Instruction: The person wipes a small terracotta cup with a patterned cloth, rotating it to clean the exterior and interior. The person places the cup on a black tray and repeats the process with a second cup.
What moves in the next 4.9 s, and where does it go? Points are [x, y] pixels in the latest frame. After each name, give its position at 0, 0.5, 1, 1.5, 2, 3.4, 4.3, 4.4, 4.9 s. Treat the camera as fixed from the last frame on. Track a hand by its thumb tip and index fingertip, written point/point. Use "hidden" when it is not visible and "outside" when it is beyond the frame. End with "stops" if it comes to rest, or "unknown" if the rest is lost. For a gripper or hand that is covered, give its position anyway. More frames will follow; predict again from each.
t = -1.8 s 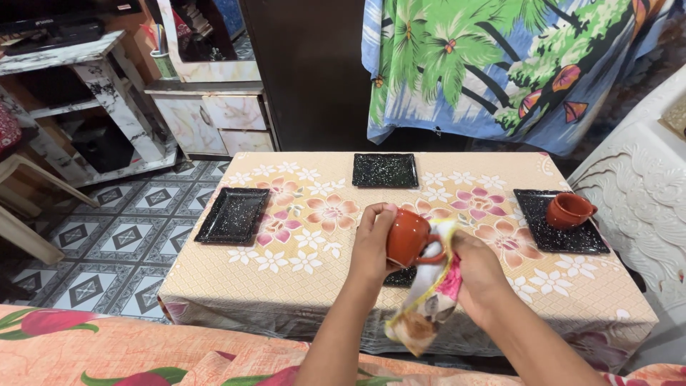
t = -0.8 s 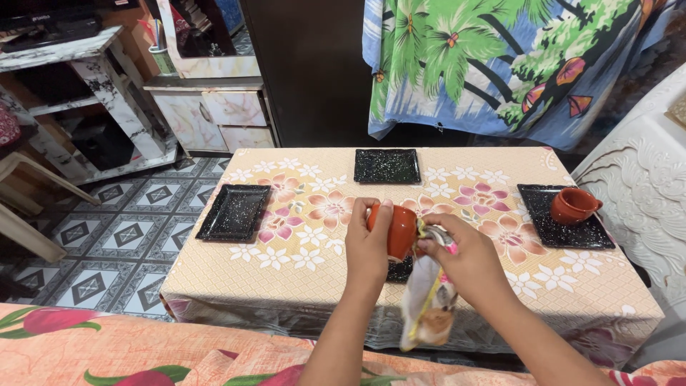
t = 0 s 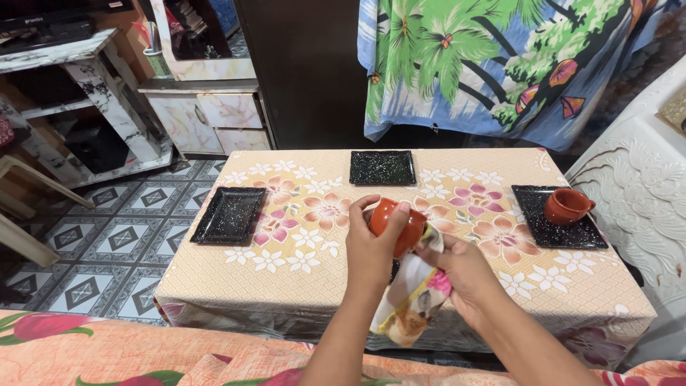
small terracotta cup: [399, 225] [398, 228] [397, 247] [398, 260] [401, 261] [397, 236] [419, 258] [416, 257] [417, 249]
patterned cloth with yellow trim: [414, 293] [447, 255] [421, 256] [427, 301] [415, 231] [427, 254] [456, 318] stops
left hand: [401, 207]/[383, 202] [378, 204]/[395, 213] [389, 216]/[397, 232] [395, 227]/[395, 244] [392, 219]/[405, 243] [436, 262]/[413, 218] [445, 293]/[423, 251] [444, 292]/[424, 254] [444, 286]/[423, 243]
right hand: [417, 243]/[413, 242] [491, 203]/[471, 202] [399, 293]/[438, 288] [410, 292]/[405, 285] [422, 250]/[411, 228] [458, 277]/[420, 235] [442, 266]/[432, 250] [438, 265]/[426, 232] [442, 253]/[435, 241]

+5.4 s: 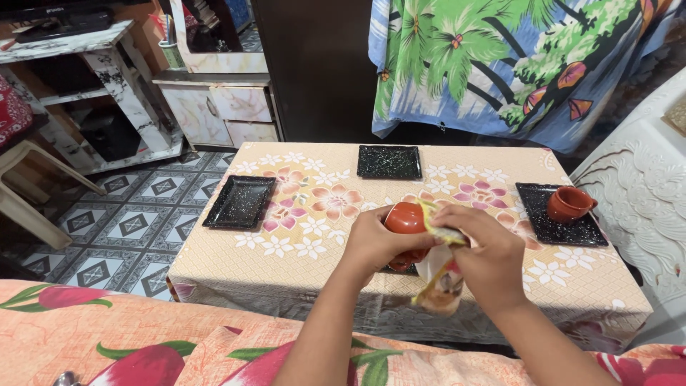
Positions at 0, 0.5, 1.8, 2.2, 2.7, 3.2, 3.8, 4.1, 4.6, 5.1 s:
small terracotta cup: [406, 222] [402, 223] [409, 230] [414, 232] [421, 230] [420, 221] [423, 238] [420, 228] [413, 219] [416, 203]
patterned cloth with yellow trim: [441, 268] [452, 274] [450, 278] [448, 280] [451, 281] [455, 277] [419, 232] [446, 277] [449, 266] [434, 269]
left hand: [432, 242]/[415, 222] [434, 238]/[412, 227] [432, 237]/[413, 233] [429, 232]/[419, 231] [441, 260]/[428, 233] [434, 258]/[415, 207] [439, 266]/[408, 211] [438, 263]/[414, 205] [435, 246]/[416, 198] [419, 221]/[415, 195]
right hand: [449, 237]/[437, 215] [454, 235]/[436, 218] [439, 208]/[423, 211] [447, 203]/[427, 216] [451, 227]/[436, 203] [447, 221]/[439, 203] [432, 242]/[413, 209] [449, 232]/[422, 198] [436, 215]/[431, 215] [450, 205]/[445, 197]

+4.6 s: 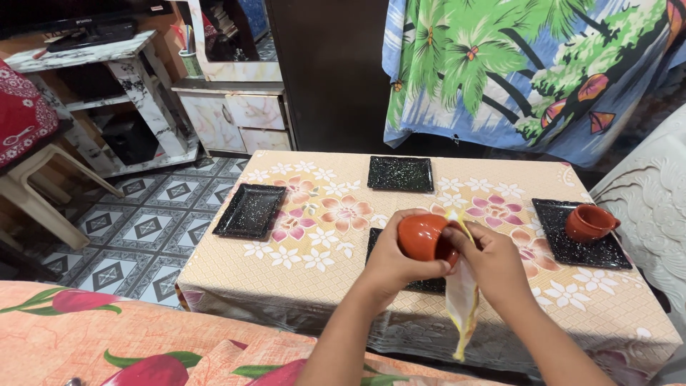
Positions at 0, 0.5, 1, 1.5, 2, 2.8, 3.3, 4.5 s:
small terracotta cup: [426, 238] [429, 222] [431, 232] [404, 227] [441, 247] [413, 238] [407, 241] [412, 250]
patterned cloth with yellow trim: [462, 287] [446, 290] [448, 287] [466, 264] [461, 279] [442, 276] [427, 275] [437, 308]
left hand: [448, 268]/[428, 216] [432, 241]/[427, 213] [459, 268]/[435, 210] [411, 211]/[406, 213] [430, 213]/[434, 223] [404, 206]/[423, 218] [395, 207]/[414, 225] [402, 213]/[419, 229]
right hand: [449, 234]/[444, 233] [464, 225]/[458, 215] [467, 223]/[454, 232] [515, 208]/[496, 214] [476, 218]/[459, 241] [435, 227]/[422, 231] [430, 272]/[426, 256] [423, 266]/[420, 258]

